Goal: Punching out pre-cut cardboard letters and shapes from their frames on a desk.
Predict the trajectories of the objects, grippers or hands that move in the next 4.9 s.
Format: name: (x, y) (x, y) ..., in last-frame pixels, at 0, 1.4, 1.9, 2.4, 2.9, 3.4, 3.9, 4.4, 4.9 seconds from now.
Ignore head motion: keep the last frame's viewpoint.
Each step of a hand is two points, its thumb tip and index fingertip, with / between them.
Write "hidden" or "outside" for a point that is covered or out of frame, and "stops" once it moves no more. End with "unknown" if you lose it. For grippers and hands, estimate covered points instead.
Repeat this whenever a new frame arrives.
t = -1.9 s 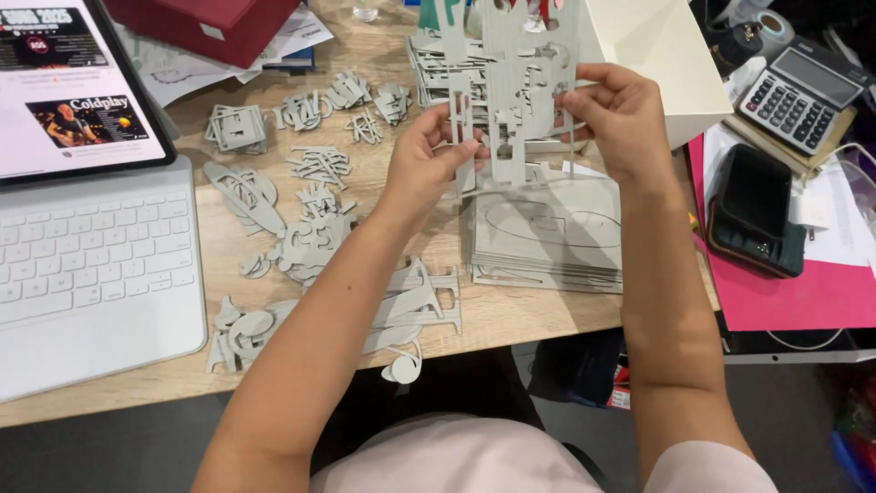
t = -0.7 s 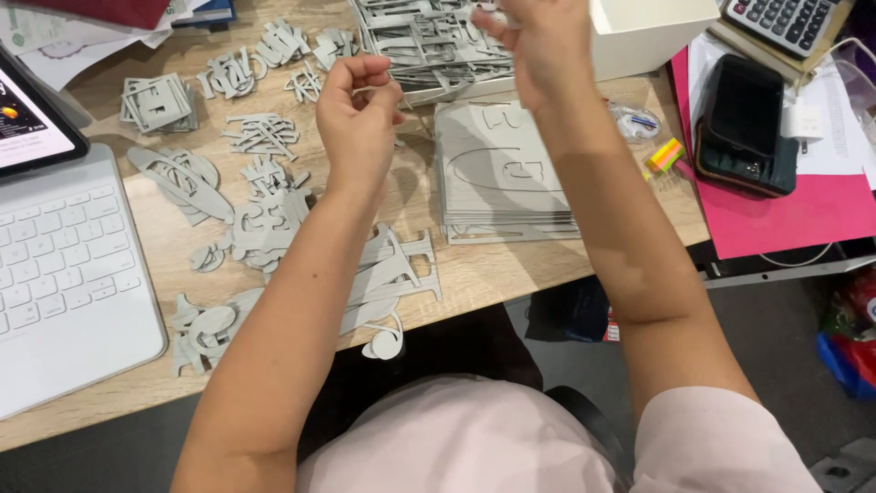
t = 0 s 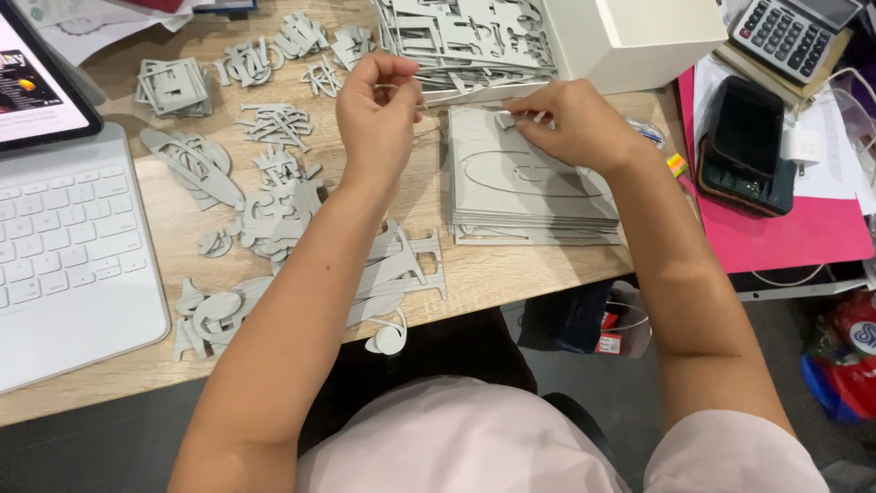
small grey cardboard letter g: hidden (399, 59) (390, 60) (391, 63) (400, 71) (389, 62) (376, 51) (393, 59) (402, 58)
left hand: (415, 90)/(418, 73) (384, 54)/(383, 58) (385, 56)/(382, 63) (388, 56)/(382, 57) (398, 62)/(393, 60) (421, 75)/(413, 64) (381, 66)/(375, 46) (375, 55)/(375, 39) (390, 49)/(390, 38)
right hand: (523, 121)/(506, 107) (455, 30)/(457, 27) (403, 72)/(402, 57) (409, 67)/(411, 74) (416, 80)/(407, 78) (340, 108)/(330, 118) (393, 50)/(387, 50) (449, 83)/(449, 84) (462, 60)/(447, 49)

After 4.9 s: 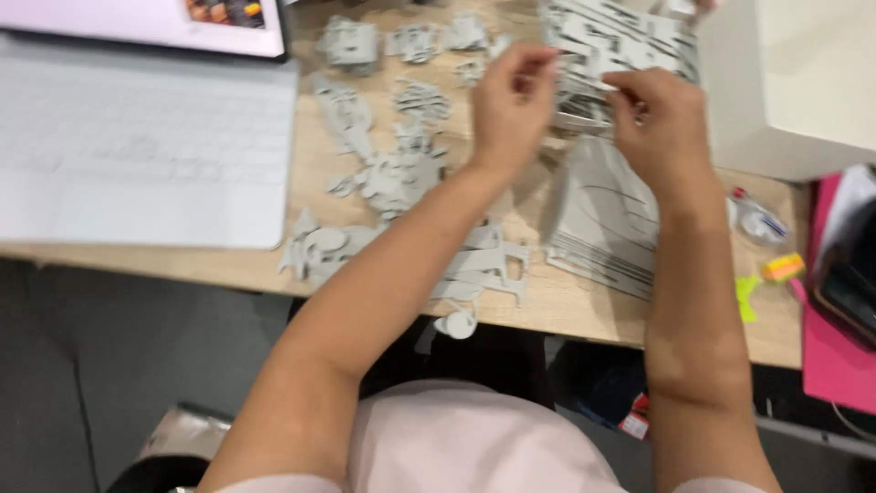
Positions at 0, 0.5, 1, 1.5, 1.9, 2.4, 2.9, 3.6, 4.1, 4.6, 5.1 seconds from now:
grey cardboard sheet with large oval cut: (613, 208) (613, 208) (613, 208) (613, 208) (613, 208) (613, 208) (613, 208) (613, 208) (666, 218) (690, 219) (682, 139)
small grey cardboard letter g: (561, 79) (369, 117) (101, 168) (216, 168) (295, 139) (397, 108) outside hidden hidden hidden hidden
left hand: (554, 68)/(558, 59) (523, 33)/(505, 11) (60, 163)/(43, 157) (189, 162)/(174, 156) (279, 127)/(268, 119) (386, 104)/(386, 89) outside (519, 142)/(521, 107) (576, 256)/(585, 224) (601, 250)/(617, 191) (581, 157)/(573, 137)
right hand: (610, 97)/(598, 84) (351, 197)/(337, 190) (339, 206)/(354, 216) (390, 146)/(367, 130) (582, 113)/(566, 112) (575, 116)/(564, 112) (629, 96)/(627, 92) (667, 170)/(671, 136) (656, 283)/(664, 268) (744, 226)/(749, 230) (754, 76)/(749, 80)

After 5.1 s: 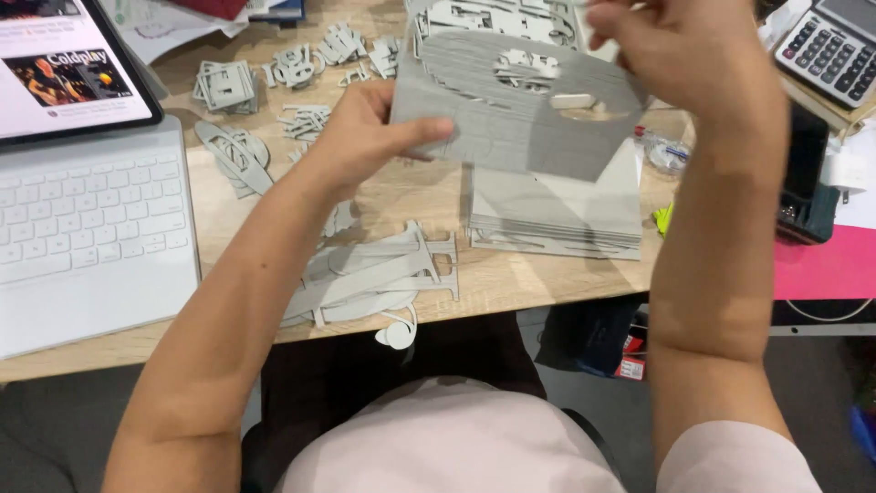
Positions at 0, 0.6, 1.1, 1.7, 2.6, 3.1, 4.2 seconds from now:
grey cardboard sheet with large oval cut: (517, 96) (349, 16) (389, 108) (320, 91) (315, 118) (302, 110) (297, 117)
left hand: (456, 134)/(450, 115) (322, 62)/(323, 40) (340, 103)/(406, 79) (388, 99)/(375, 80) (388, 96)/(391, 59) (381, 91)/(385, 84) (378, 97)/(379, 73)
right hand: (598, 14)/(595, 19) outside (480, 44)/outside (390, 82)/(380, 69) (415, 69)/(415, 82) (374, 108)/(379, 71) (408, 55)/(413, 62)

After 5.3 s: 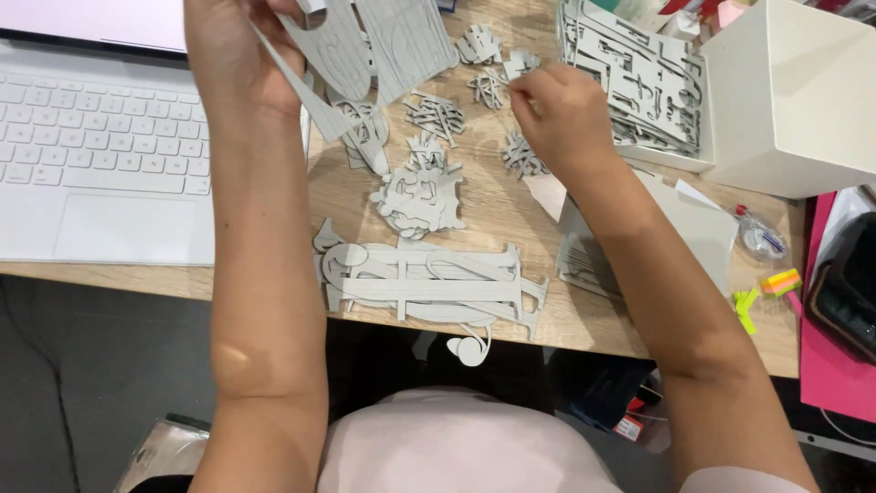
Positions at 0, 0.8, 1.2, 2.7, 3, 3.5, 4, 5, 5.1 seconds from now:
grey cardboard sheet with large oval cut: (367, 48) (368, 58) (365, 57) (388, 62) (431, 59) (491, 31) (480, 18) (399, 26) (398, 26)
small grey cardboard letter piece: (504, 82) (485, 93) (486, 94) hidden hidden hidden hidden hidden hidden
left hand: outside outside outside outside outside (461, 40)/(466, 23) (475, 36)/(486, 7) outside outside
right hand: (511, 84)/(515, 92) (492, 104)/(491, 92) (487, 100)/(493, 101) (481, 73)/(461, 83) (477, 79)/(479, 47) (534, 45)/(537, 13) (489, 50)/(494, 36) (575, 40)/(590, 31) (573, 39)/(586, 31)

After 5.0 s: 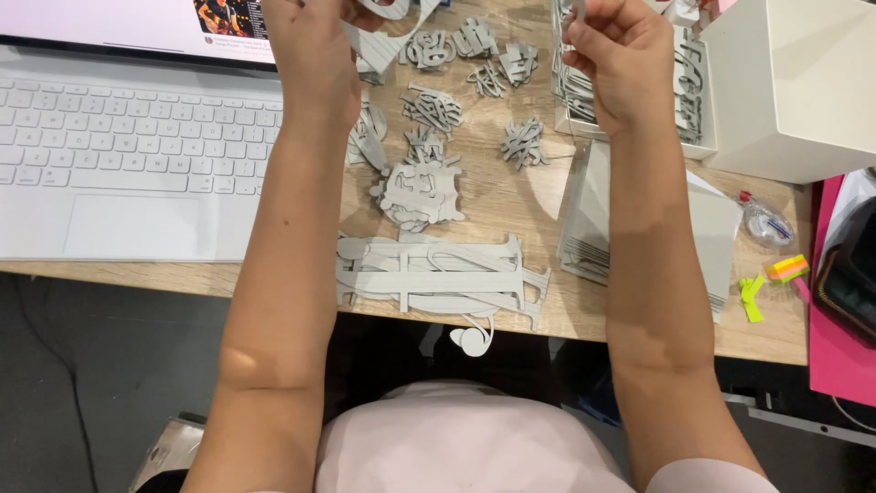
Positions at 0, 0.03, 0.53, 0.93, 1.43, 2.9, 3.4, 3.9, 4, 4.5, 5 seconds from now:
grey cardboard sheet with large oval cut: (390, 21) (389, 20) (369, 1) outside (351, 2) outside (352, 5) (353, 9) (353, 10) outside (394, 1)
curved grey cardboard letter piece: (576, 11) (576, 10) (527, 37) (515, 25) (517, 40) (518, 30) (521, 34) (507, 57) (507, 43) (525, 24) hidden
right hand: (567, 29)/(582, 20) (565, 29)/(578, 20) (526, 49)/(526, 48) (516, 46)/(521, 44) (513, 58)/(529, 40) (515, 55)/(519, 42) (513, 56)/(522, 52) (506, 69)/(510, 47) (506, 64)/(511, 43) (513, 34)/(511, 15) (593, 36)/(573, 26)

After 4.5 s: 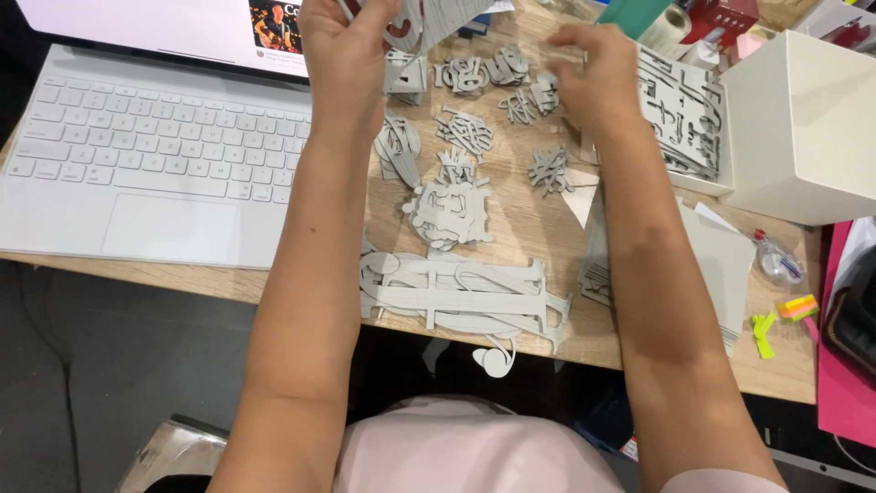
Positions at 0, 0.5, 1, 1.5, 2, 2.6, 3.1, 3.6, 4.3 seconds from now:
grey cardboard sheet with large oval cut: (431, 16) (449, 28) (512, 46) (513, 48) (505, 47) (495, 41) (501, 44) (504, 43) (512, 44)
small round cardboard offcut: hidden hidden hidden hidden hidden hidden (534, 92) (548, 124) (671, 98)
left hand: outside (422, 16)/(408, 8) (475, 55)/(482, 10) (515, 75)/(487, 7) (508, 74)/outside (516, 73)/(458, 2) (517, 77)/(467, 1) (516, 75)/outside (511, 78)/(476, 27)
right hand: (548, 64)/(548, 46) (629, 73)/(611, 62) (544, 84)/(567, 49) (547, 90)/(579, 43) (552, 102)/(571, 39) (534, 89)/(551, 68) (529, 99)/(545, 107) (556, 128)/(559, 114) (672, 104)/(665, 98)

